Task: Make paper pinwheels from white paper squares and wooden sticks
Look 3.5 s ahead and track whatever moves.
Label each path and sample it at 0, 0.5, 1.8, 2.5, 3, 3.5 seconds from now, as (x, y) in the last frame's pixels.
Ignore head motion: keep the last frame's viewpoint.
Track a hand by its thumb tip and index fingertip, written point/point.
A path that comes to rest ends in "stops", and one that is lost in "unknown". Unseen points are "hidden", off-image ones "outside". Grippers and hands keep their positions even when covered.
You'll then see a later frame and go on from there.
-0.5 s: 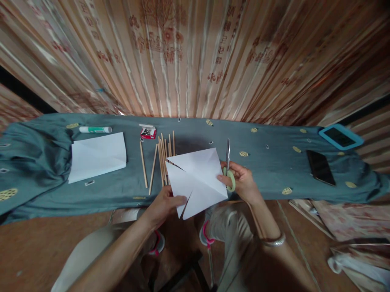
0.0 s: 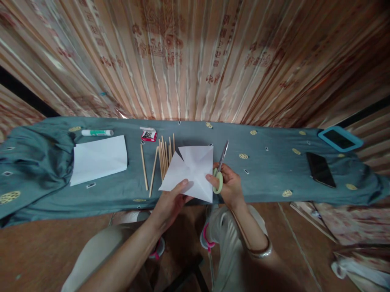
white paper square with diagonal cuts: (192, 171) (162, 157) (168, 157) stops
scissors with light green handles: (219, 170) (204, 189) (190, 200) stops
left hand: (190, 181)/(187, 169) (174, 168)/(163, 156) (176, 168)/(166, 157) (177, 172)/(170, 164) unknown
right hand: (204, 178)/(211, 169) (196, 196)/(194, 188) (184, 212)/(183, 208) (186, 210)/(185, 204) (185, 212)/(185, 206) (184, 214)/(185, 205)

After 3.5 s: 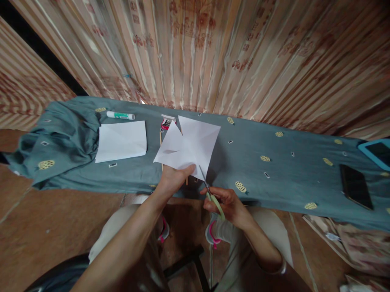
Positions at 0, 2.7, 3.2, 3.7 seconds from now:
left hand: (197, 164)/(189, 153) (199, 169)/(194, 161) unknown

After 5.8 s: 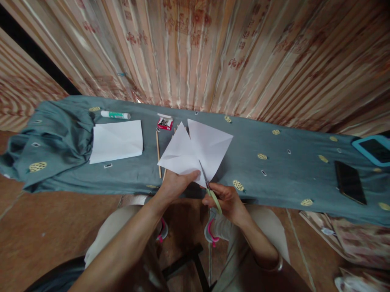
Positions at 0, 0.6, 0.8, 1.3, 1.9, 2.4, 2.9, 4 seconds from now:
scissors with light green handles: (210, 190) (210, 189) (209, 189) (210, 189) (210, 191) (211, 188) (212, 188) (245, 175)
right hand: (200, 202)/(204, 200) (200, 202)/(203, 195) (199, 201)/(203, 194) (200, 203)/(204, 196) (200, 206)/(202, 193) (200, 200)/(204, 194) (200, 199)/(202, 193) (240, 181)/(231, 173)

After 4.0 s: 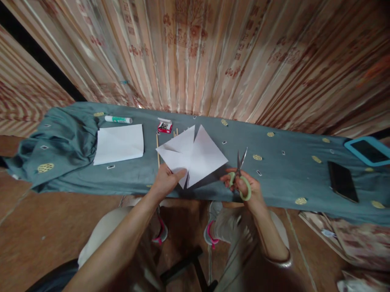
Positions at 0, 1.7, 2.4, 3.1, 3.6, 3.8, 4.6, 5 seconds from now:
white paper square with diagonal cuts: hidden (207, 171) (201, 167) (193, 148) (190, 147) (195, 152) stops
scissors with light green handles: (239, 174) (244, 175) (245, 176) (203, 200) (203, 197) (204, 194) stops
right hand: (234, 179)/(227, 172) (227, 180)/(230, 171) (229, 179)/(232, 170) (190, 212)/(193, 206) (190, 206)/(193, 201) (190, 204)/(195, 199) stops

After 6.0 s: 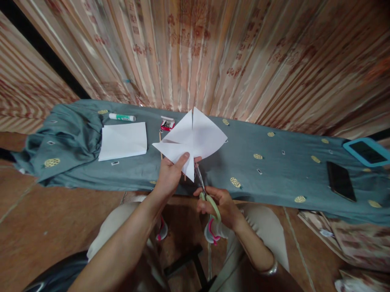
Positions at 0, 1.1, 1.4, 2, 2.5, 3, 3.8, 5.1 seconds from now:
white paper square with diagonal cuts: (192, 141) (210, 169) (216, 164) (204, 156) (200, 155) (195, 160) (183, 144) (187, 146)
scissors with light green handles: (205, 194) (247, 171) (255, 168) (246, 168) (236, 169) (231, 170) (211, 198) (210, 194)
left hand: (192, 153)/(192, 151) (201, 169)/(201, 175) (203, 178)/(201, 168) (198, 164)/(198, 155) (197, 163)/(196, 153) (187, 157)/(189, 149) (175, 151)/(178, 144) (180, 153)/(183, 146)
right hand: (195, 208)/(197, 200) (232, 174)/(233, 169) (239, 170)/(241, 166) (228, 171)/(233, 166) (221, 169)/(224, 165) (217, 171)/(220, 168) (204, 208)/(201, 203) (202, 203)/(200, 201)

